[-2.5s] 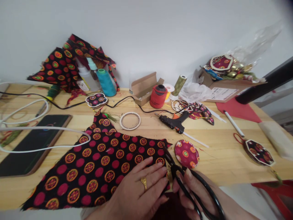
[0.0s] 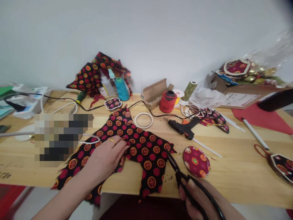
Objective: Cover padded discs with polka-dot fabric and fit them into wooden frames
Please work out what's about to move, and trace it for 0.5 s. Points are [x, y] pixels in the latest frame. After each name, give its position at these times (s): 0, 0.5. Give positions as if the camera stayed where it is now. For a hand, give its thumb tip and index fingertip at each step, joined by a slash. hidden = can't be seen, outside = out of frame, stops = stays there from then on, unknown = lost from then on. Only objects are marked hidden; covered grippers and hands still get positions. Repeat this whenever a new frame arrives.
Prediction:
left hand: [127, 146]/[126, 148] [139, 171]/[140, 165]

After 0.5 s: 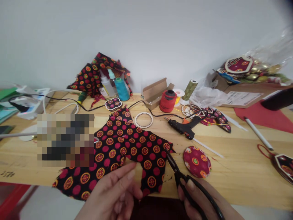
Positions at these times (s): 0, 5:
black polka-dot fabric piece: [117, 150] [118, 157]
left hand: [138, 171]/[140, 165] [165, 157]/[167, 165]
right hand: [185, 179]/[178, 199] [179, 189]/[182, 203]

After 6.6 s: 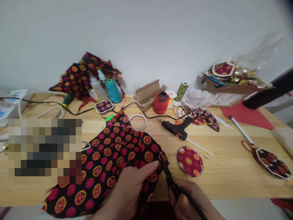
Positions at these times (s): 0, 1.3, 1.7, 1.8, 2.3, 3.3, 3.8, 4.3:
left hand: [158, 162]/[158, 173] [160, 159]/[160, 168] [161, 161]/[160, 173] [162, 161]/[161, 173] [162, 163]/[160, 175] [158, 160]/[159, 173] [159, 163]/[159, 176] [161, 164]/[157, 179]

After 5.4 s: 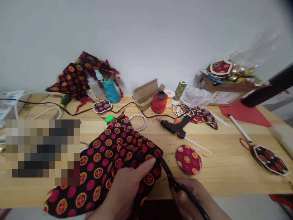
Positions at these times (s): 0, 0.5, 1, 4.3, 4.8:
black polka-dot fabric piece: [109, 166] [111, 166] [112, 167] [131, 148] [131, 148]
left hand: [155, 159]/[156, 176] [157, 163]/[154, 178] [160, 167]/[159, 178] [159, 155]/[157, 157] [161, 155]/[157, 151]
right hand: [176, 191]/[181, 206] [181, 197]/[170, 202] [180, 194]/[175, 209] [193, 194]/[176, 207] unknown

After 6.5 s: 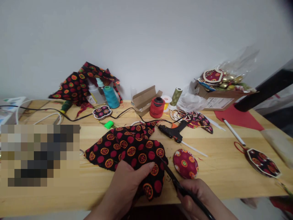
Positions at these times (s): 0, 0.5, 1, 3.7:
black polka-dot fabric piece: [130, 153] [131, 152] [131, 152] [132, 158]
left hand: [159, 161]/[155, 156] [159, 161]/[157, 156] [159, 161]/[157, 154] [162, 173]/[161, 170]
right hand: [179, 199]/[188, 208] [168, 204]/[188, 211] [178, 204]/[184, 214] unknown

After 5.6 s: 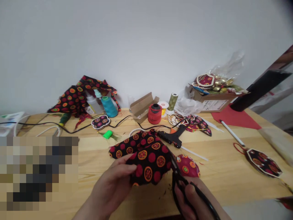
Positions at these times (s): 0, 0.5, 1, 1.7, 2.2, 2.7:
black polka-dot fabric piece: [143, 155] [143, 154] [141, 156] [139, 155] [139, 155] [141, 163]
black scissors: [183, 183] [175, 188] [175, 190] [175, 195] [174, 199] [180, 203]
left hand: [138, 166]/[143, 156] [131, 163]/[136, 153] [122, 171]/[130, 157] [137, 161]/[137, 147] [136, 157]/[142, 154] [143, 180]/[145, 154]
right hand: [187, 184]/[185, 207] [175, 196]/[178, 208] unknown

